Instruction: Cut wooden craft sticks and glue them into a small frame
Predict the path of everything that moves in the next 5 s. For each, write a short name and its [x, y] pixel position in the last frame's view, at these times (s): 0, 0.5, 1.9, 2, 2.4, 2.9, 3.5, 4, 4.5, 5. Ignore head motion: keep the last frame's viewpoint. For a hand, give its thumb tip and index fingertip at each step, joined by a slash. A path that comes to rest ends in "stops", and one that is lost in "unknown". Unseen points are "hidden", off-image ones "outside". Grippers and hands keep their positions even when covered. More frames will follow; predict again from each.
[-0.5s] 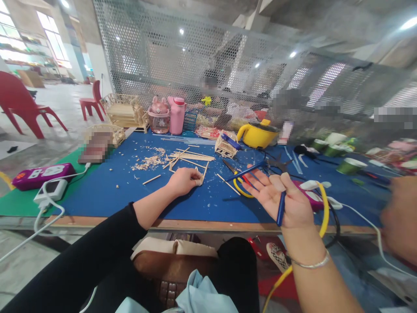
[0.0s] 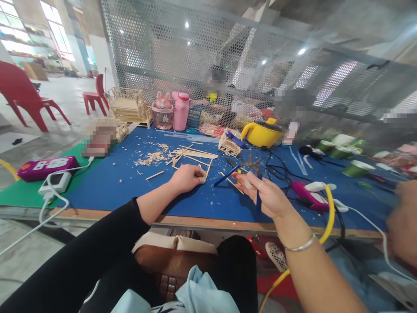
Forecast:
blue-handled cutting pliers: [248, 171] [246, 164] [219, 178] [219, 179] [219, 178] [227, 174] [226, 174] [226, 178] [219, 179] [244, 162]
short wooden craft stick: [199, 168] [200, 168] [200, 169] [200, 169] [200, 169] [210, 166] [211, 167] [211, 167] [206, 169] [202, 165]
left hand: [203, 181]/[206, 179] [206, 177]/[208, 179] [205, 179]/[207, 177] [206, 179]/[207, 177] [205, 178]/[206, 178] [210, 170]/[214, 171] [213, 171]/[206, 182] [216, 172]/[207, 184] [217, 172]/[203, 192] [200, 155]/[192, 172]
right hand: [246, 170]/[240, 179] [239, 173]/[244, 176] [233, 189]/[227, 174] [232, 189]/[226, 174] [232, 187]/[224, 176] [233, 185]/[223, 174] [236, 189]/[224, 175] [232, 189]/[221, 180] [225, 187]/[220, 181] [247, 169]/[254, 168]

